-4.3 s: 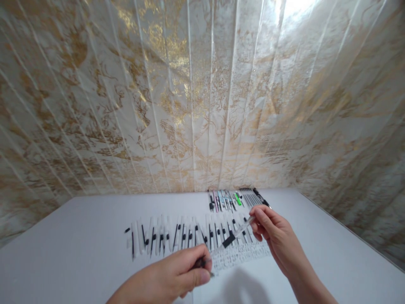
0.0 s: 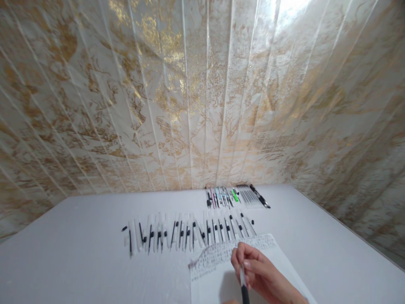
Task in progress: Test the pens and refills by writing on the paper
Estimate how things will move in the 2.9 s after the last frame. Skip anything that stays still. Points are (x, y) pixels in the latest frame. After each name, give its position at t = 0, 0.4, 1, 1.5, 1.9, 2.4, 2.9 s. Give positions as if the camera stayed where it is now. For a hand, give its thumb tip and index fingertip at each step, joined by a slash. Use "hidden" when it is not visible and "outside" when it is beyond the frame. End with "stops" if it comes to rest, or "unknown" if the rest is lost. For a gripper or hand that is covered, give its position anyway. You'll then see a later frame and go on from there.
clear pen with black grip: (244, 285) (236, 241) (223, 236) (216, 247) (218, 246) (218, 248) (217, 244)
clear pen cap with black clip: hidden hidden (185, 231) (183, 234) (183, 239) (179, 241) (177, 237)
right hand: (243, 264)/(242, 265) (244, 244)/(238, 240) (243, 244)/(240, 245) (229, 265)/(229, 264) (235, 254)/(233, 258) (233, 252)/(228, 272) (234, 258)/(233, 266)

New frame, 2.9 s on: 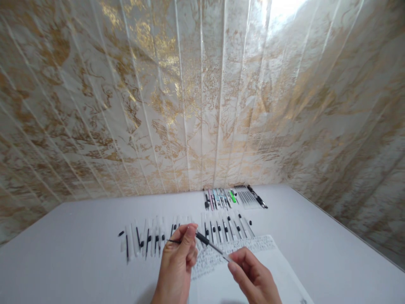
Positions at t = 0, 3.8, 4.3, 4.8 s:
clear pen with black grip: (214, 247) outside (238, 228) (258, 198)
left hand: (194, 226)/(195, 230) outside/(213, 259) (222, 301)/(210, 244) unknown

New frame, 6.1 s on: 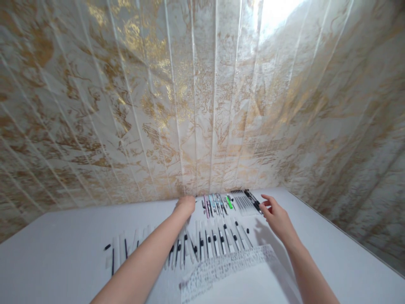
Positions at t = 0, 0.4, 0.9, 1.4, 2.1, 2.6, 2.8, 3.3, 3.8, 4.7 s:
clear pen with black grip: hidden hidden hidden hidden hidden (208, 227) (203, 228) (232, 214) (226, 221) (196, 254)
black ink refill: hidden hidden hidden hidden hidden (203, 236) (199, 245) (182, 245) (181, 246) (181, 261)
left hand: (197, 203)/(194, 199) (200, 205)/(198, 199) (207, 208)/(206, 203) (199, 205)/(197, 200) (198, 213)/(196, 208) (206, 242)/(209, 245) (203, 258)/(205, 260) (177, 256)/(181, 266) (175, 255)/(180, 265) (177, 282)/(180, 275)
right hand: (261, 204)/(260, 197) (261, 205)/(260, 197) (260, 206)/(257, 199) (254, 207)/(251, 199) (247, 209)/(242, 201) (211, 225)/(207, 222) (204, 227)/(206, 231) (245, 209)/(245, 211) (238, 213)/(239, 216) (209, 254)/(207, 250)

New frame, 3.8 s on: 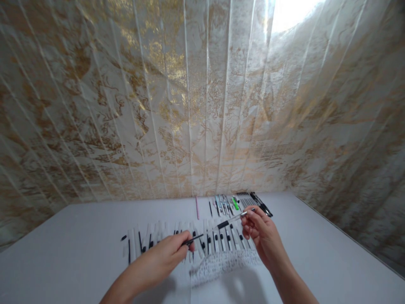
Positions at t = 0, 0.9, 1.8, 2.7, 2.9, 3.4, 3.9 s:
clear pen with black grip: (234, 220) (204, 248) (227, 226) (210, 220) (211, 220) (211, 222) (215, 223)
black ink refill: (193, 239) (192, 253) (206, 217) hidden hidden hidden hidden
clear pen cap with black clip: hidden hidden (178, 238) (170, 220) (171, 220) (174, 223) (176, 226)
left hand: (188, 246)/(192, 255) (189, 270)/(192, 264) (184, 251)/(185, 248) (189, 213)/(188, 212) (190, 214)/(190, 213) (195, 219)/(193, 217) (196, 219)/(194, 218)
right hand: (246, 211)/(246, 214) (218, 248)/(216, 244) (234, 231)/(233, 229) (224, 226)/(227, 228) (225, 225)/(228, 227) (225, 223)/(228, 235) (233, 217)/(235, 235)

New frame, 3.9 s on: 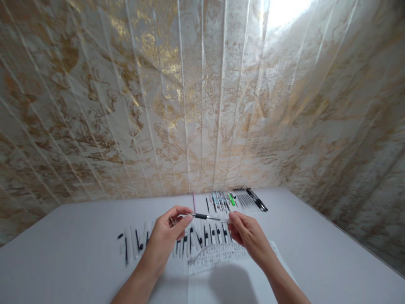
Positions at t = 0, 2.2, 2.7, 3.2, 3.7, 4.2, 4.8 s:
clear pen with black grip: (211, 218) (248, 281) (248, 281) (254, 270) (232, 269) (207, 269) (270, 191)
clear pen cap with black clip: (172, 222) hidden hidden hidden (186, 284) hidden hidden
right hand: (229, 212)/(231, 229) (222, 278)/(224, 288) (223, 277)/(226, 287) (227, 263)/(224, 264) (211, 280)/(205, 279) (200, 296)/(192, 297) (269, 197)/(269, 196)

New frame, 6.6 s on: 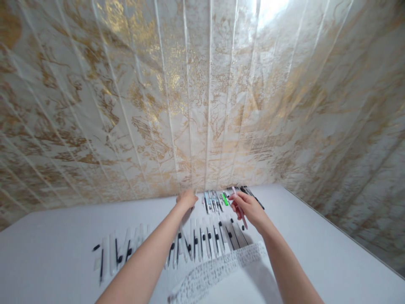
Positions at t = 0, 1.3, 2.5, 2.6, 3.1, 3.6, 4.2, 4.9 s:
pink pen: (240, 209) (220, 197) (219, 197) (219, 198) (205, 209) (234, 186) (248, 180) (231, 186)
black ink refill: hidden (193, 212) (187, 213) (187, 214) (205, 188) (221, 166) hidden hidden
right hand: (230, 195)/(230, 201) (233, 187)/(230, 188) (229, 189)/(227, 190) (229, 189)/(227, 191) (210, 208)/(210, 206) (235, 200)/(231, 203) (246, 185)/(240, 188) (232, 189)/(234, 191)

